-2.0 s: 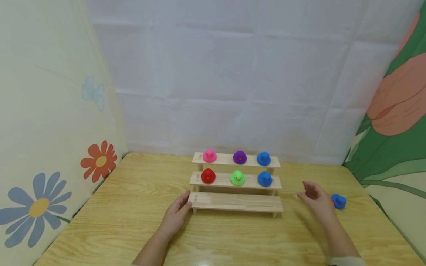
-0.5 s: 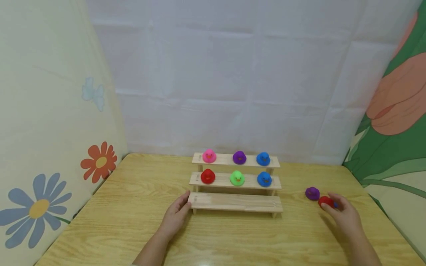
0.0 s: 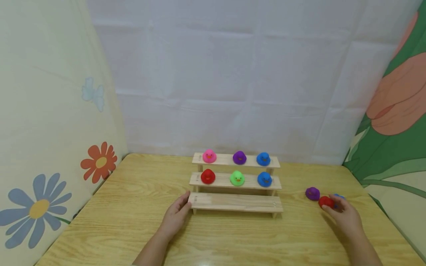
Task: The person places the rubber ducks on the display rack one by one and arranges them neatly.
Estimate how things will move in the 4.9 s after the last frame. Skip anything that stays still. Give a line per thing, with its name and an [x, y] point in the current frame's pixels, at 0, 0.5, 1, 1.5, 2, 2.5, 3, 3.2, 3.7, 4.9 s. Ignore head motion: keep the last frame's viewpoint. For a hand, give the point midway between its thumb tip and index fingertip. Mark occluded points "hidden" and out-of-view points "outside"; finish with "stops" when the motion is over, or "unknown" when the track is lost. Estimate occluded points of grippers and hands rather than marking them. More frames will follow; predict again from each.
red rubber duck: [326, 202] [325, 203] [325, 203] [325, 203] [324, 202] [313, 200] [297, 200] [291, 201] [276, 202] [239, 201]
right hand: [309, 198] [308, 199] [310, 199] [310, 200] [307, 199] [296, 198] [281, 197] [275, 198] [261, 199] [224, 199]

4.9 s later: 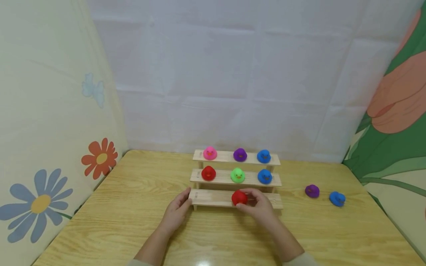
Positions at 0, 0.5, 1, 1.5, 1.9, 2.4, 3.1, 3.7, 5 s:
red rubber duck: [240, 198] [228, 197] [217, 196] [209, 196] [207, 195] stops
right hand: [224, 196] [212, 195] [201, 195] [193, 194] [191, 193] [190, 193] [197, 192] [214, 193] [265, 189]

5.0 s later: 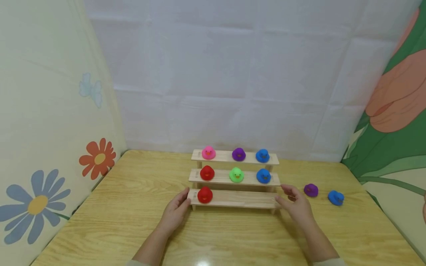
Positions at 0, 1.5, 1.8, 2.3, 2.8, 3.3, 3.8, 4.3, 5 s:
purple rubber duck: [311, 190] [311, 191] [311, 190] [312, 190] [312, 190] [310, 189] [306, 189] [300, 189] [292, 189]
right hand: [263, 189] [295, 187] [295, 186] [294, 186] [294, 186] [294, 186] [290, 186] [284, 185] [276, 185]

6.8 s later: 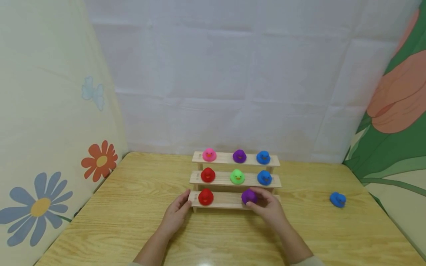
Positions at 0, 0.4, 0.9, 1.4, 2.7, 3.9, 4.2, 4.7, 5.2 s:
purple rubber duck: [250, 197] [243, 198] [239, 198] stops
right hand: [234, 194] [228, 194] [223, 195] [221, 196] [223, 195] [247, 191] [253, 190] [272, 188] [288, 186]

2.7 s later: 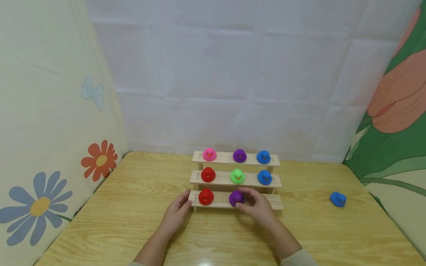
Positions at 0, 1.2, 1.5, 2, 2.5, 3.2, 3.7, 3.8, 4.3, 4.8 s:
right hand: [223, 195] [247, 191] [253, 189] [272, 187] [289, 186] [310, 188] [319, 189] [321, 190] [323, 192] unknown

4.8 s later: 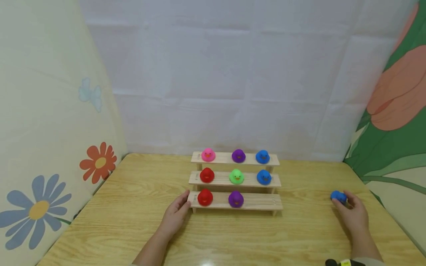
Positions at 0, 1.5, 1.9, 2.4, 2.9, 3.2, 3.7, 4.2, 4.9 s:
blue rubber duck: hidden [334, 199] [333, 198] [334, 200] [325, 197] [316, 195] [302, 195] [289, 196] [271, 200]

